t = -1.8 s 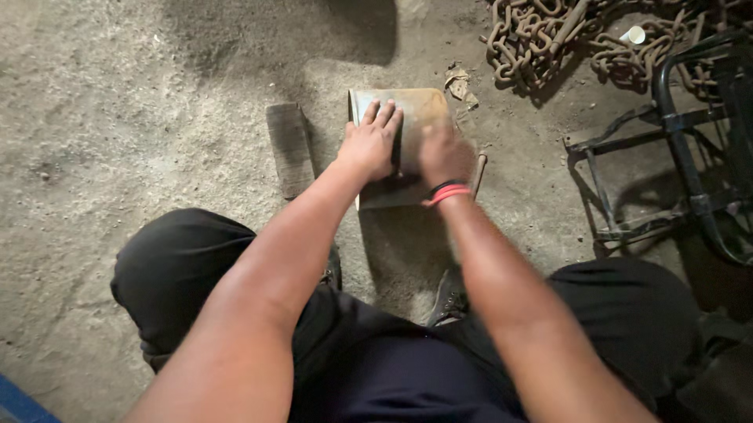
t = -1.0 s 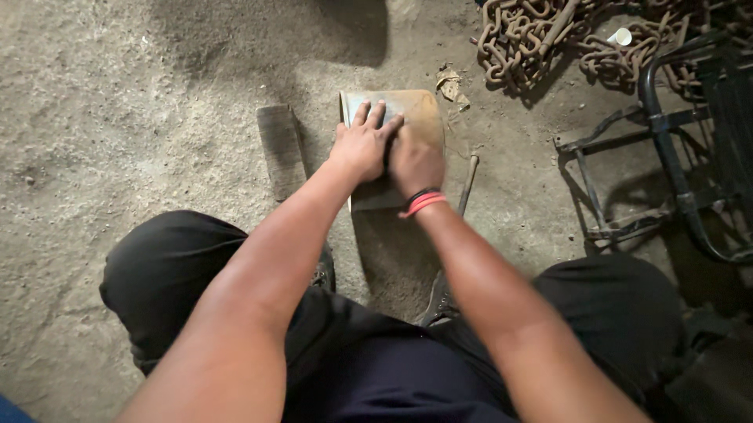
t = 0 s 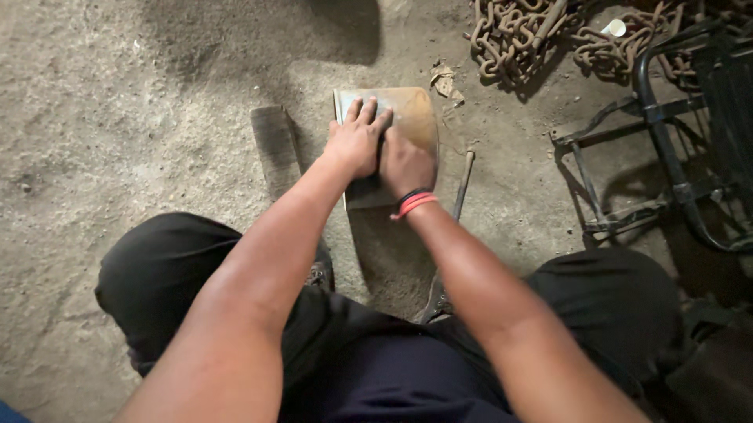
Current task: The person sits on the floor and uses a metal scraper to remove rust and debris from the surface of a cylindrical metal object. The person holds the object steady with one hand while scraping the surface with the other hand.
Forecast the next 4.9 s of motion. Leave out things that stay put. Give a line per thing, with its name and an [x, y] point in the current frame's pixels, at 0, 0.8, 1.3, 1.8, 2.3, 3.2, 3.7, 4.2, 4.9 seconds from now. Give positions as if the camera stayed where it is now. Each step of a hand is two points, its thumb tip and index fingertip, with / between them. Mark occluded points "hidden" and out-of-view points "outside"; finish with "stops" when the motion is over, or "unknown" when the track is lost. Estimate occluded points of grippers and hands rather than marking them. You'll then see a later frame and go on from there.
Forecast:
thin metal scraper: [400, 165] [457, 141] [449, 141] [442, 141] [441, 142] [440, 148] [437, 149] [440, 148] [449, 150]
left hand: [374, 150]/[390, 104] [381, 176]/[393, 114] [380, 173]/[389, 112] [376, 169]/[386, 109] [379, 170]/[385, 107] [373, 177]/[383, 111] stops
right hand: [390, 141]/[394, 136] [444, 113]/[454, 109] [431, 116]/[441, 112] [423, 119]/[434, 115] [425, 117]/[435, 114] [421, 121]/[432, 119] [420, 120]/[426, 113] [426, 120]/[433, 116] [440, 123]/[449, 122]

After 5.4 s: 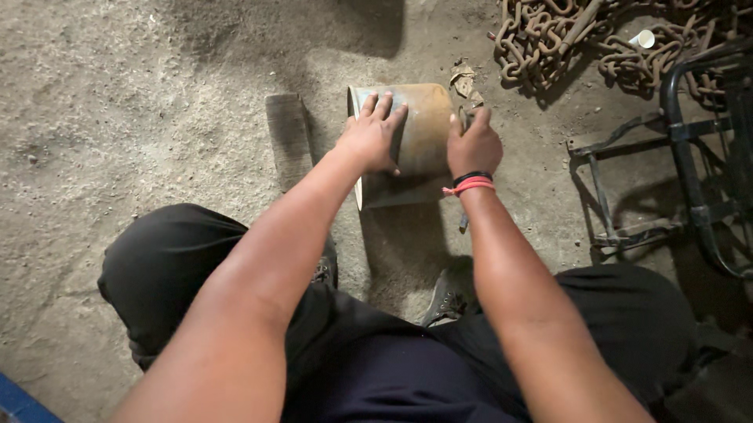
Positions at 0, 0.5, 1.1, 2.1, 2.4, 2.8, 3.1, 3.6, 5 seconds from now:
thin metal scraper: [465, 146] [457, 144] [451, 144] [447, 147] [437, 149] [419, 157] [436, 149] [434, 154] [451, 151]
left hand: [393, 177]/[404, 104] [388, 172]/[401, 104] [388, 171]/[399, 104] [386, 169]/[399, 105] [386, 164]/[400, 102] [380, 157]/[402, 99] [389, 169]/[401, 103] [389, 169]/[401, 102] [393, 173]/[406, 105]
right hand: [454, 115]/[472, 113] [446, 115]/[459, 110] [439, 116]/[451, 111] [433, 115]/[444, 105] [425, 123]/[431, 117] [406, 130]/[414, 119] [420, 121]/[431, 114] [421, 130]/[429, 121] [438, 123]/[446, 117]

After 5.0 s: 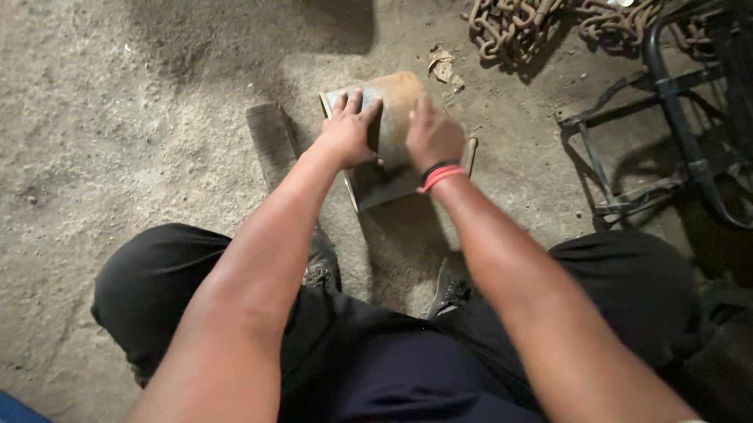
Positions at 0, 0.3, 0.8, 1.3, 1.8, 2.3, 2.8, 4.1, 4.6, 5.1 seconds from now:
thin metal scraper: [429, 136] [424, 143] [421, 141] [414, 146] [417, 150] [417, 151] [394, 163] [434, 137] [422, 143] [425, 142]
left hand: [376, 167]/[379, 97] [365, 163]/[378, 98] [368, 168]/[378, 100] [364, 165]/[379, 99] [366, 165]/[378, 97] [365, 164]/[378, 97] [366, 149]/[379, 94] [366, 169]/[381, 101] stops
right hand: [412, 111]/[420, 103] [409, 118]/[413, 109] [407, 115]/[412, 109] [396, 119]/[404, 112] [399, 121]/[406, 119] [401, 121]/[406, 121] [375, 138]/[376, 133] [417, 112]/[423, 108] [406, 114]/[410, 110] [408, 116]/[415, 111]

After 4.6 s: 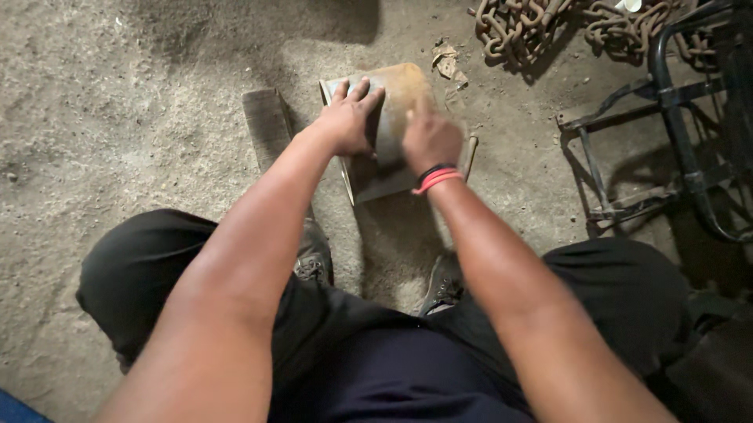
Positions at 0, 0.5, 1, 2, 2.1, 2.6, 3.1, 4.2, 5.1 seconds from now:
thin metal scraper: [426, 140] [429, 138] [428, 136] [447, 132] [411, 150] [402, 154] [397, 154] [425, 128] [425, 131]
left hand: [369, 160]/[380, 89] [368, 158]/[381, 92] [369, 159]/[383, 90] [367, 159]/[387, 91] [366, 158]/[385, 93] [364, 145]/[390, 91] [363, 143]/[390, 92] [369, 160]/[391, 94] [368, 162]/[390, 93]
right hand: [411, 109]/[415, 105] [412, 111]/[421, 106] [413, 112]/[420, 105] [434, 105]/[443, 102] [394, 125]/[401, 123] [383, 131]/[389, 127] [385, 129]/[391, 122] [412, 108]/[424, 105] [412, 109]/[423, 108]

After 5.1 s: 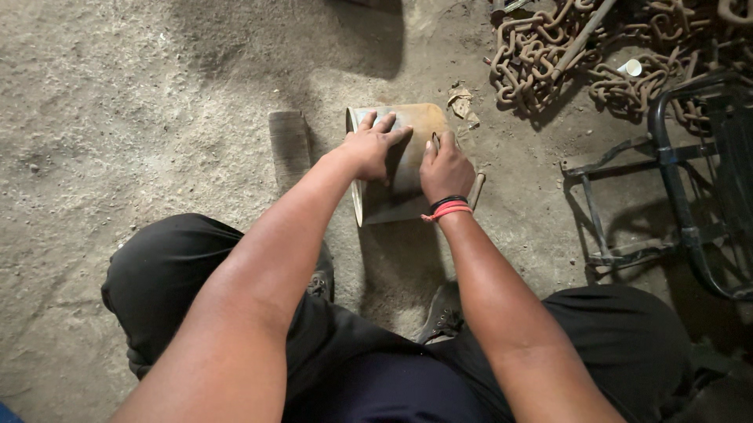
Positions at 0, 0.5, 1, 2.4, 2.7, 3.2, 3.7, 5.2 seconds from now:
thin metal scraper: [440, 165] [439, 165] [459, 164] [444, 163] [405, 173] [405, 169] [403, 174] [403, 192]
left hand: [383, 188]/[410, 126] [383, 187]/[410, 127] [383, 186]/[409, 128] [378, 182]/[402, 127] [382, 168]/[399, 122] [383, 162]/[396, 110] [376, 168]/[381, 109] [380, 182]/[382, 109]
right hand: [429, 143]/[440, 143] [426, 144]/[437, 140] [447, 143]/[456, 140] [430, 138]/[436, 132] [399, 148]/[400, 145] [396, 146]/[397, 144] [388, 155]/[392, 152] [390, 174]/[394, 170]

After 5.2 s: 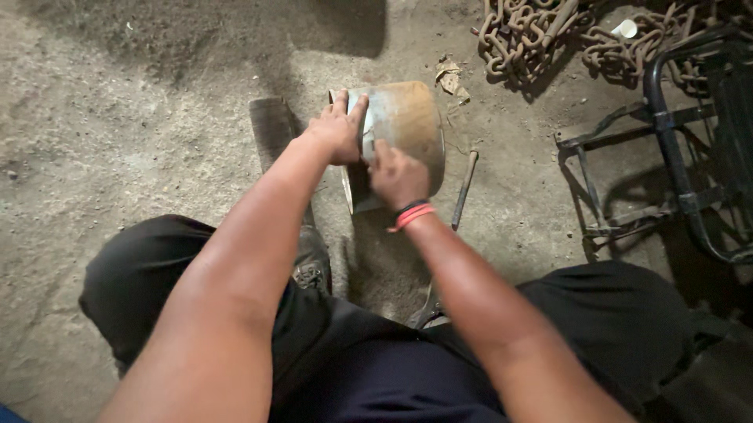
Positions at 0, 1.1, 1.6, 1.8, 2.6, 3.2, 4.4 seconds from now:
thin metal scraper: [391, 175] [431, 154] [431, 154] [429, 154] [428, 161] [440, 148] [413, 162]
right hand: [377, 157]/[380, 153] [419, 131]/[424, 117] [418, 130]/[426, 126] [417, 129]/[424, 127] [413, 136]/[421, 125] [426, 124]/[437, 120] [399, 138]/[408, 130]

